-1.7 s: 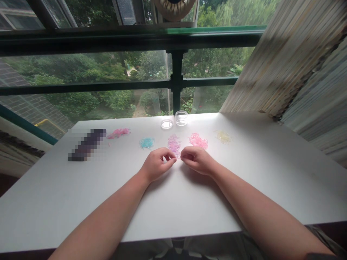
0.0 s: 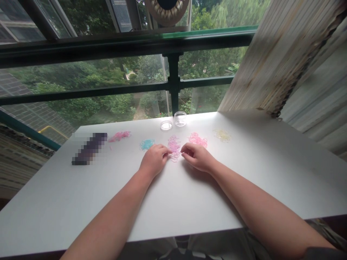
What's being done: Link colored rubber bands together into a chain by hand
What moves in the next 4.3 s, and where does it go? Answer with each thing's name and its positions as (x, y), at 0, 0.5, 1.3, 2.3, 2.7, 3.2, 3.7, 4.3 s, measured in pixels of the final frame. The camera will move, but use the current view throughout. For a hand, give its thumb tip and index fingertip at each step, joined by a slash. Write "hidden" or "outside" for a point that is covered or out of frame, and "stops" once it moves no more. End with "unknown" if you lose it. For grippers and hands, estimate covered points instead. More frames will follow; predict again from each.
small pink rubber band: hidden hidden hidden hidden hidden (116, 150) (151, 143) (175, 152)
left hand: (167, 155)/(172, 154) (169, 155)/(173, 154) (173, 161)/(175, 152) (125, 147)/(124, 144) (121, 153)/(115, 148) (119, 153)/(117, 148) (151, 144)/(150, 141) (172, 155)/(173, 152)
right hand: (185, 156)/(183, 155) (185, 159)/(174, 151) (187, 155)/(176, 144) (186, 154)/(184, 157) (184, 156)/(183, 158) (184, 155)/(183, 157) (189, 149)/(189, 151) (181, 158)/(181, 155)

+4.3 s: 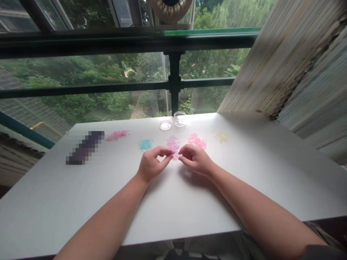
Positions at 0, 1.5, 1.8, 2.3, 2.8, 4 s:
small pink rubber band: (174, 153) (178, 162) hidden hidden hidden hidden
left hand: (172, 156)/(172, 153) (177, 163)/(176, 163) (174, 164)/(174, 165) (173, 164)/(173, 164) (174, 163)/(173, 165) (172, 160)/(172, 161)
right hand: (180, 159)/(180, 156) (183, 162)/(181, 164) (182, 163)/(181, 164) (182, 162)/(182, 163) (184, 165)/(182, 165) (207, 143)/(204, 144)

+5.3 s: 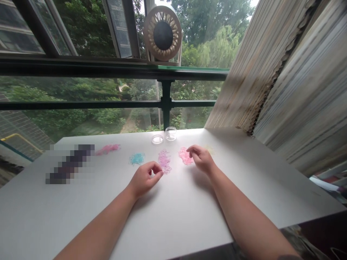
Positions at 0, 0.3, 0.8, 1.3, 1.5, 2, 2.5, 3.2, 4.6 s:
small pink rubber band: hidden hidden hidden hidden hidden hidden (104, 155) (108, 158) (166, 170)
left hand: (161, 173)/(161, 175) (161, 171)/(160, 173) (155, 166)/(156, 166) (107, 163)/(106, 160) (106, 161)/(100, 155) (108, 161)/(102, 154) (109, 161)/(105, 155) (107, 162)/(108, 158) (167, 171)/(160, 171)
right hand: (193, 154)/(187, 154) (196, 149)/(198, 150) (175, 175)/(184, 175) (175, 175)/(184, 176) (174, 176)/(183, 176) (174, 176)/(184, 176) (174, 176)/(184, 175) (174, 175)/(184, 176) (171, 173)/(171, 168)

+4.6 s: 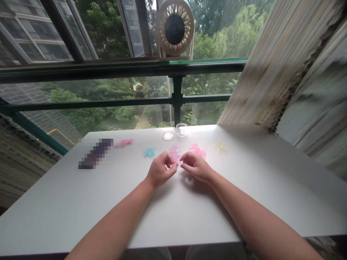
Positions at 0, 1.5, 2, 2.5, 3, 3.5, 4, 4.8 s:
left hand: (177, 165)/(171, 165) (178, 169)/(178, 169) stops
right hand: (181, 167)/(181, 163) (181, 168)/(182, 170) (182, 168)/(182, 168) (183, 169)/(181, 168) (183, 167)/(183, 170) (181, 167)/(182, 169) (181, 166)/(183, 168) (203, 151)/(202, 153)

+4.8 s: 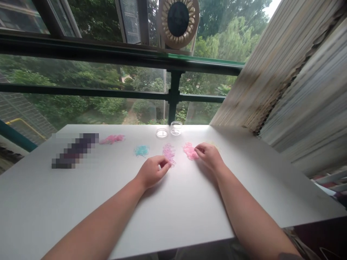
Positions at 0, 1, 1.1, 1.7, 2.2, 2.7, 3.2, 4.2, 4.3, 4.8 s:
left hand: (169, 165)/(170, 168) (169, 165)/(170, 168) (169, 165)/(170, 168) (169, 165)/(169, 168) (169, 165)/(169, 168) (169, 165)/(169, 168) (165, 162)/(163, 165) (126, 147)/(124, 141) (129, 146)/(125, 141) (129, 144)/(125, 140)
right hand: (196, 150)/(195, 152) (196, 151)/(193, 150) (196, 150)/(192, 150) (202, 152)/(192, 148) (201, 150)/(193, 139) (207, 138)/(206, 152) (182, 156)/(180, 159) (178, 168)/(174, 172) stops

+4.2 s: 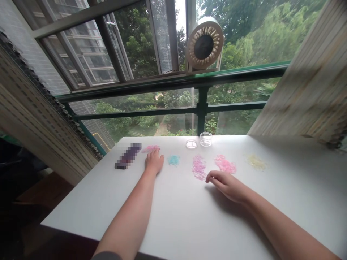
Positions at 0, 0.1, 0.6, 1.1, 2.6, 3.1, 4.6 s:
small pink rubber band: hidden hidden hidden (157, 152) (191, 159) (202, 170) (204, 177)
left hand: (162, 156)/(159, 149) (164, 155)/(161, 150) (164, 153)/(160, 149) (159, 152)/(158, 153) (190, 161)/(192, 160) (201, 172)/(200, 172) (200, 177)/(201, 178)

